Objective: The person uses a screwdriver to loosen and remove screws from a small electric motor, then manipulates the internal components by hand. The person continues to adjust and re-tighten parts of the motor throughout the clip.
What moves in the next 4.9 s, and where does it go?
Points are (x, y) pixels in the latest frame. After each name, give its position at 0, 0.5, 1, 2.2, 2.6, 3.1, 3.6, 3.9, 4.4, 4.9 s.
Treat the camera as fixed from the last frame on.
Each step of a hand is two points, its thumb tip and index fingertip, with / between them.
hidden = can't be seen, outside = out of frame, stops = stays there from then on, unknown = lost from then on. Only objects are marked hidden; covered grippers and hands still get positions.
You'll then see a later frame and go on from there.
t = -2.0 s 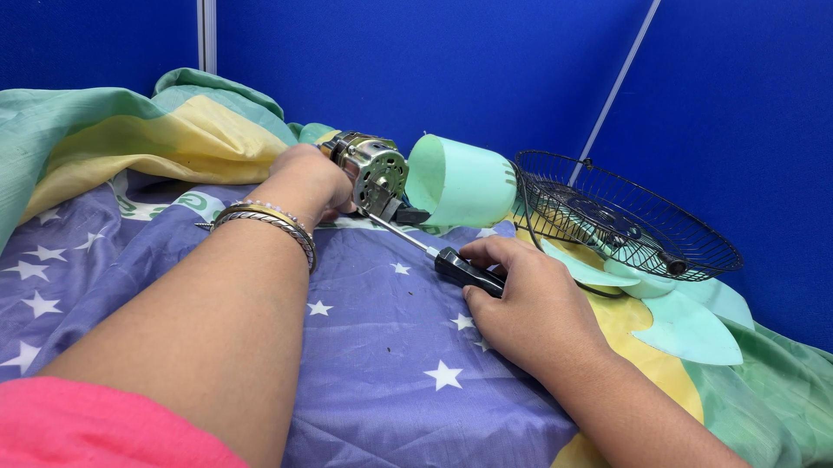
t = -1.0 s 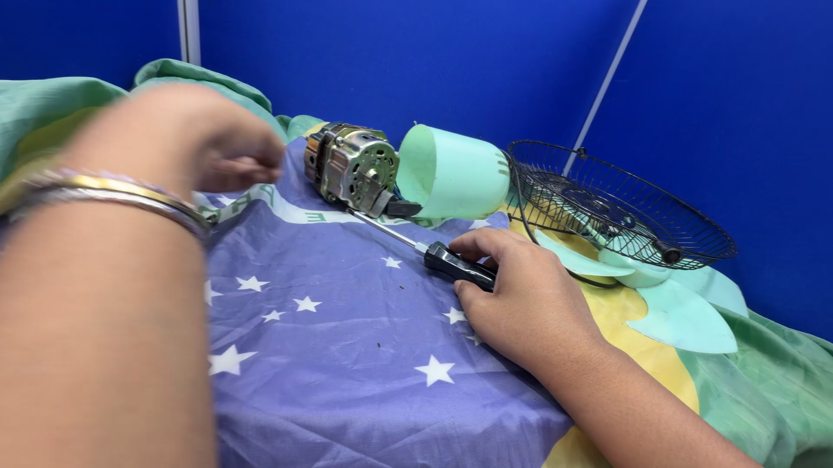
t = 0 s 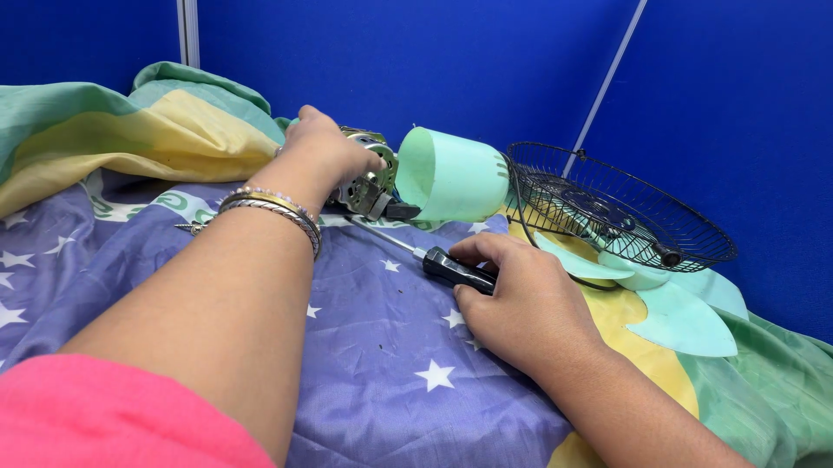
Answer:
small metal electric motor: (366, 169) (354, 169) (348, 151) (363, 126) (369, 146) (338, 137) (359, 149) (371, 152) (380, 128) (344, 104)
black-handled screwdriver: (437, 261) (430, 268) (432, 266) (436, 293) stops
mint green plastic motor housing: (452, 174) (452, 174) (452, 174) (451, 179) (450, 183) (446, 185) (450, 186) (455, 190) (474, 181) (445, 174)
bent metal bracket: (379, 205) (379, 205) (379, 205) (368, 231) (436, 215) (464, 223) (443, 212) (471, 200) (478, 206) (464, 192)
left hand: (381, 165)/(305, 124) (373, 170)/(322, 153) (362, 135)/(333, 154) (351, 87)/(349, 112) (350, 83)/(379, 114) (293, 86)/(342, 115) (320, 95)/(370, 135) (341, 93)/(387, 133) (344, 64)/(404, 96) (285, 57)/(359, 76)
right hand: (455, 290)/(452, 249) (451, 292)/(449, 254) (452, 290)/(453, 254) (404, 251)/(405, 243) (459, 211)/(468, 187) (484, 214)/(485, 194) (471, 228)/(477, 222) (492, 221)/(504, 223) (491, 227)/(505, 230) (479, 219)/(492, 220)

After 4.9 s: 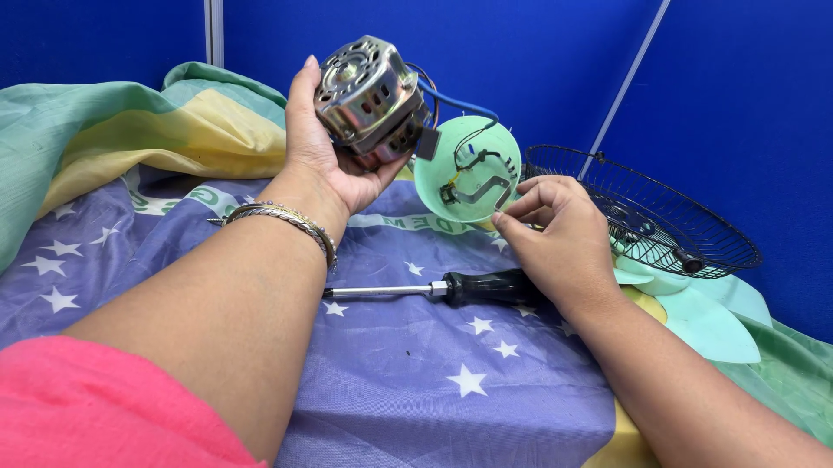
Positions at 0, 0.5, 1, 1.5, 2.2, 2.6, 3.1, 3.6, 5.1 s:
small metal electric motor: (368, 101) (392, 92) (418, 156) (432, 174) (441, 181) stops
mint green plastic motor housing: (467, 172) (460, 165) (481, 176) (494, 149) stops
bent metal bracket: (484, 191) (456, 216) (457, 242) (468, 238) (477, 188) (489, 185) (507, 178) (479, 187) (473, 164)
left hand: (307, 56)/(378, 75) (342, 42)/(391, 58) (407, 103)/(416, 132) (434, 128)/(426, 156) (450, 130)/(427, 171) (445, 127)/(419, 170) (429, 130)/(439, 164) (432, 132)/(439, 165) (448, 154)/(422, 172)
right hand: (497, 219)/(510, 220) (472, 241)/(490, 245) (478, 249)/(480, 230) (479, 253)/(471, 238) (482, 183)/(495, 177) (494, 189)/(492, 160) (521, 166)/(518, 150) (492, 191)/(488, 170) (484, 187)/(485, 170)

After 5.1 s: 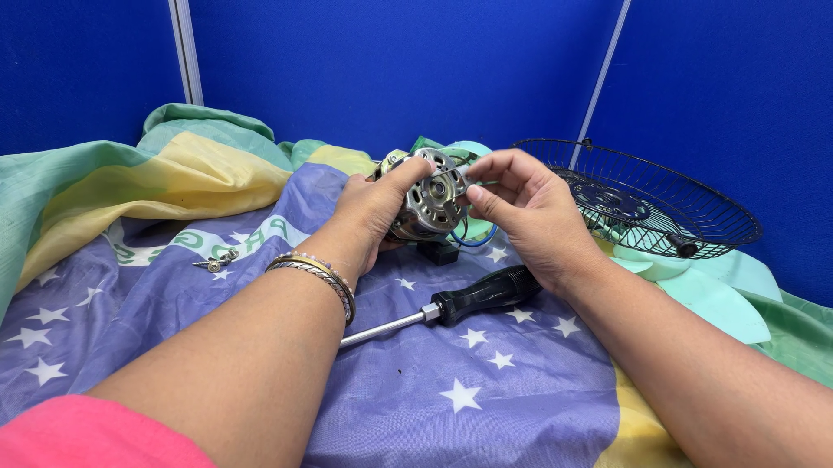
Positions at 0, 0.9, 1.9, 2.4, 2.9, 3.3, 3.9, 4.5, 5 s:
left hand: (430, 165)/(408, 184) (429, 169)/(394, 183) (431, 170)/(392, 185) (433, 170)/(394, 186) (429, 167)/(392, 184) (430, 170)/(393, 184) (430, 170)/(391, 185) (429, 167)/(407, 182) (429, 168)/(392, 188)
right hand: (468, 194)/(468, 177) (464, 207)/(459, 192) (463, 194)/(461, 178) (462, 198)/(460, 182) (463, 194)/(463, 181) (463, 197)/(463, 181) (462, 202)/(467, 167) (461, 201)/(464, 167) (457, 183)/(471, 138)

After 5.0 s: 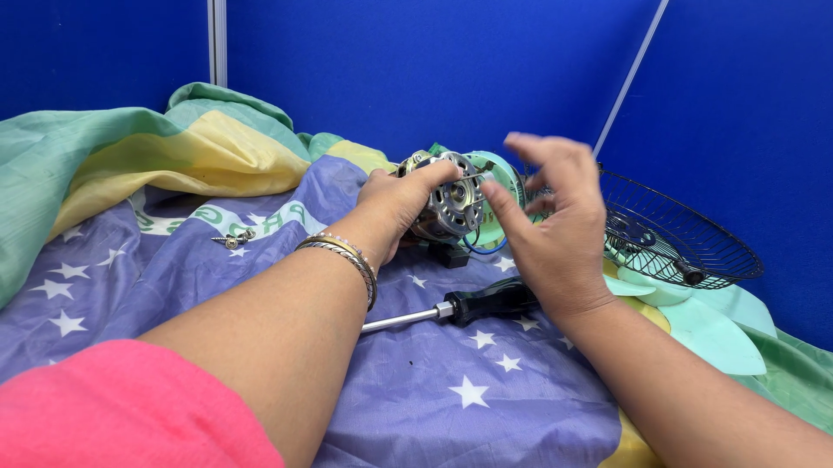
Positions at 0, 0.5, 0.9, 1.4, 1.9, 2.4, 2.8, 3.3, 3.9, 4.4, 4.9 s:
right hand: (485, 186)/(505, 145) (285, 217)/(263, 207) (272, 247)/(234, 226) (288, 245)/(270, 236) (271, 200)/(276, 188) (486, 127)/(505, 127) (474, 143)/(473, 140) (460, 149)/(453, 141) (451, 152)/(449, 149) stops

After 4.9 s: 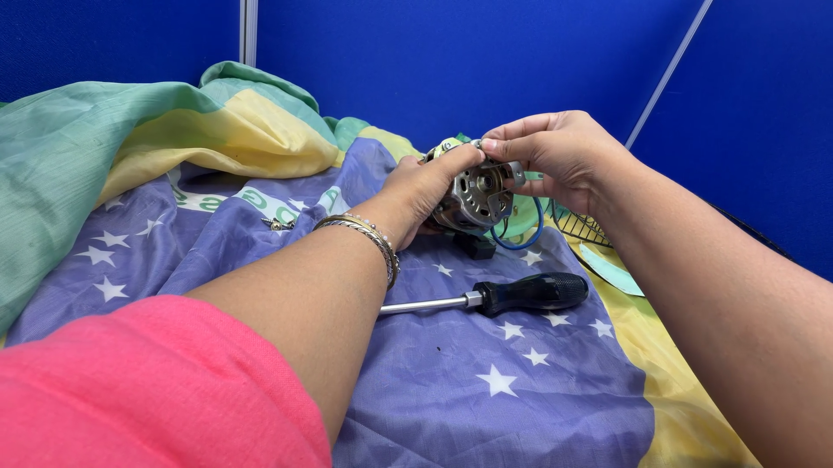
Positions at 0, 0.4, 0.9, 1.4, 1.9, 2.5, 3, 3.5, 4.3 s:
black-handled screwdriver: (487, 298) (487, 298) (487, 298) (486, 295) (567, 196) (613, 151) (613, 162) (604, 160) (602, 160)
bent metal bracket: (512, 170) (512, 170) (511, 169) (504, 167) (504, 168) (494, 165) stops
left hand: (480, 150)/(451, 173) (481, 151)/(452, 175) (479, 143)/(444, 172) (477, 144)/(440, 169) (476, 144)/(443, 172) (466, 141)/(422, 165) (469, 142)/(419, 165) (466, 141)/(422, 164) (466, 142)/(430, 165)
right hand: (485, 147)/(485, 144) (485, 147)/(485, 144) (494, 145)/(487, 141) (510, 325)/(496, 286) (596, 239)/(572, 224) (676, 190)/(699, 165) (738, 157)/(755, 166) (727, 163)/(741, 167) (719, 163)/(737, 168)

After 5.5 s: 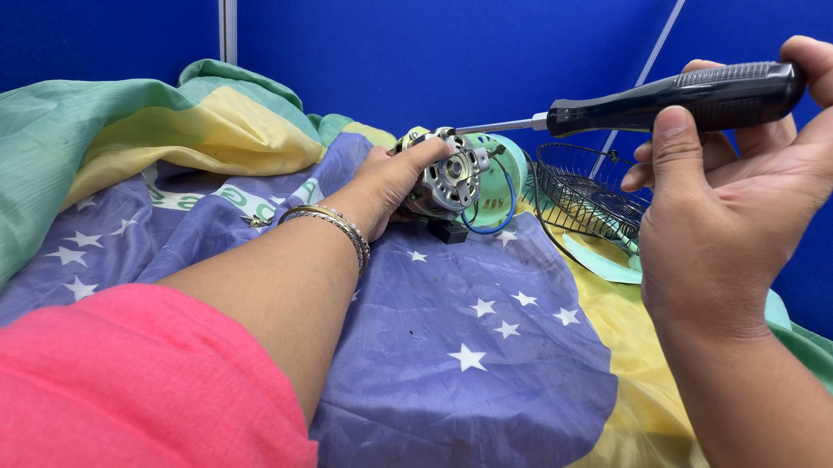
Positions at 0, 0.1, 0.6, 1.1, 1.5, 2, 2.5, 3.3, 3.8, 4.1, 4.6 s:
black-handled screwdriver: (573, 117) (574, 120) (572, 124) (569, 140) (571, 138) (564, 140) (569, 106) (564, 93) (562, 95) (561, 101) (565, 104)
right hand: (671, 157)/(769, 83) (672, 160)/(765, 93) (688, 115)/(760, 85) (671, 162)/(751, 143) (669, 180)/(783, 132) (667, 173)/(774, 134) (669, 128)/(765, 74) (693, 92)/(765, 35) (691, 98)/(766, 30) (698, 80)/(756, 33) (704, 104)/(770, 52)

